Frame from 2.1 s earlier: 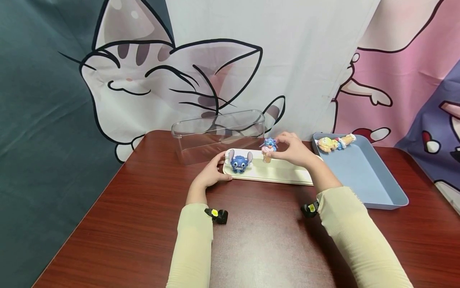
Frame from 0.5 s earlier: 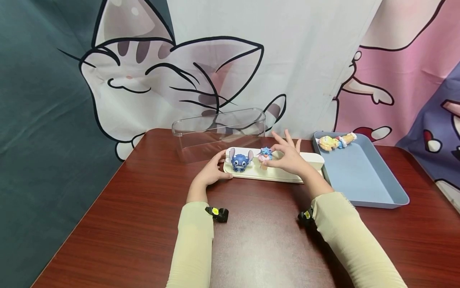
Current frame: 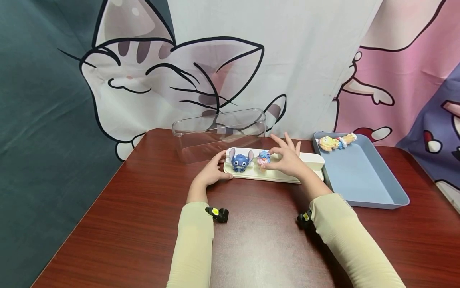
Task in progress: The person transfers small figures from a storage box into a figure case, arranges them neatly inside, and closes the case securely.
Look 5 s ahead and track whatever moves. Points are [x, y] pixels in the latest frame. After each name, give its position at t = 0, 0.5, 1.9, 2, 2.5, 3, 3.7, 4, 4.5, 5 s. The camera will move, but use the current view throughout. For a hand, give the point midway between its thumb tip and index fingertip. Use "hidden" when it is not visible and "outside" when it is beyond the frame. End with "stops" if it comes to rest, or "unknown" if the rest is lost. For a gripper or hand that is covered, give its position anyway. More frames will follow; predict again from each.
right hand: [265, 164] [265, 166] [265, 165] [265, 164] [301, 129] [333, 134] [328, 143] [327, 145] [328, 148] [335, 150]

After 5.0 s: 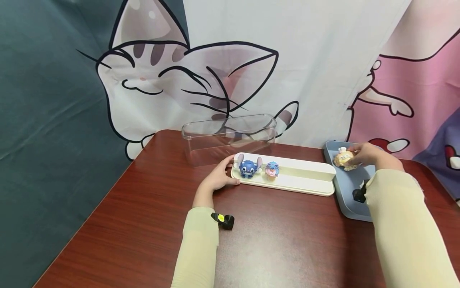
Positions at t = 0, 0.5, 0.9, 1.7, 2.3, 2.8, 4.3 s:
yellow figure with white chef hat: [345, 158] [347, 161] [349, 160] [352, 152] [355, 151] [354, 148] [340, 144]
right hand: [348, 160] [351, 161] [352, 161] [357, 153] [359, 152] [359, 150] [346, 144]

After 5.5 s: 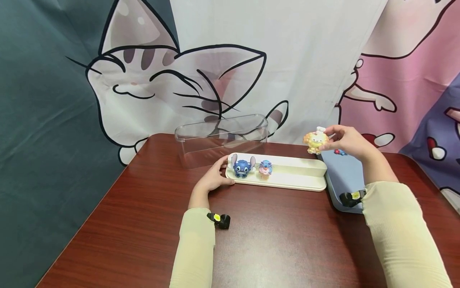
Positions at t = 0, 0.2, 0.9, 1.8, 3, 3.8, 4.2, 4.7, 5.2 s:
yellow figure with white chef hat: [316, 140] [315, 140] [311, 143] [306, 144] [298, 148] [294, 154] [292, 156] [292, 159] [291, 162]
right hand: [323, 141] [321, 142] [318, 144] [313, 145] [305, 149] [300, 155] [299, 158] [298, 161] [296, 163]

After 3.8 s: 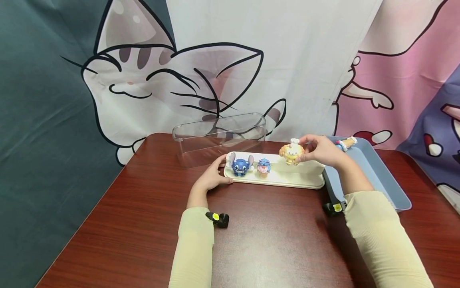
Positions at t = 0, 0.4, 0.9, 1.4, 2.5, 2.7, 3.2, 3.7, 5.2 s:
yellow figure with white chef hat: [292, 152] [290, 154] [290, 157] [289, 160] [289, 164] [288, 165] [286, 167] stops
right hand: [298, 154] [297, 156] [296, 159] [294, 162] [294, 166] [294, 167] [292, 169] [290, 171] [294, 172]

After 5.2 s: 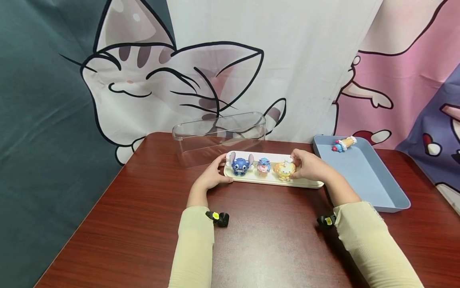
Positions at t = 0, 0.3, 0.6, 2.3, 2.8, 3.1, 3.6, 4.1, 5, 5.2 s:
ice cream cone figure with red cherry: [344, 144] [344, 144] [344, 144] [344, 144] [342, 146] [340, 146] [342, 146] [345, 139] [343, 135] [341, 135]
right hand: [294, 172] [294, 172] [294, 172] [349, 137] [344, 146] [342, 146] [344, 148] [345, 139] [344, 135] [342, 134]

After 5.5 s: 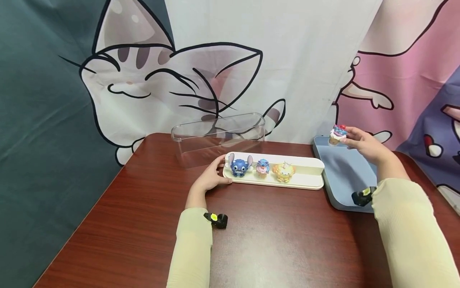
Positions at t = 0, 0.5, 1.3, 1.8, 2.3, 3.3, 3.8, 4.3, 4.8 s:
ice cream cone figure with red cherry: [337, 135] [333, 136] [325, 138] [323, 140] [321, 145] [317, 153] [316, 157] [301, 197] [301, 197]
right hand: [342, 136] [339, 136] [332, 137] [330, 139] [328, 143] [324, 153] [321, 156] [311, 172] [298, 236]

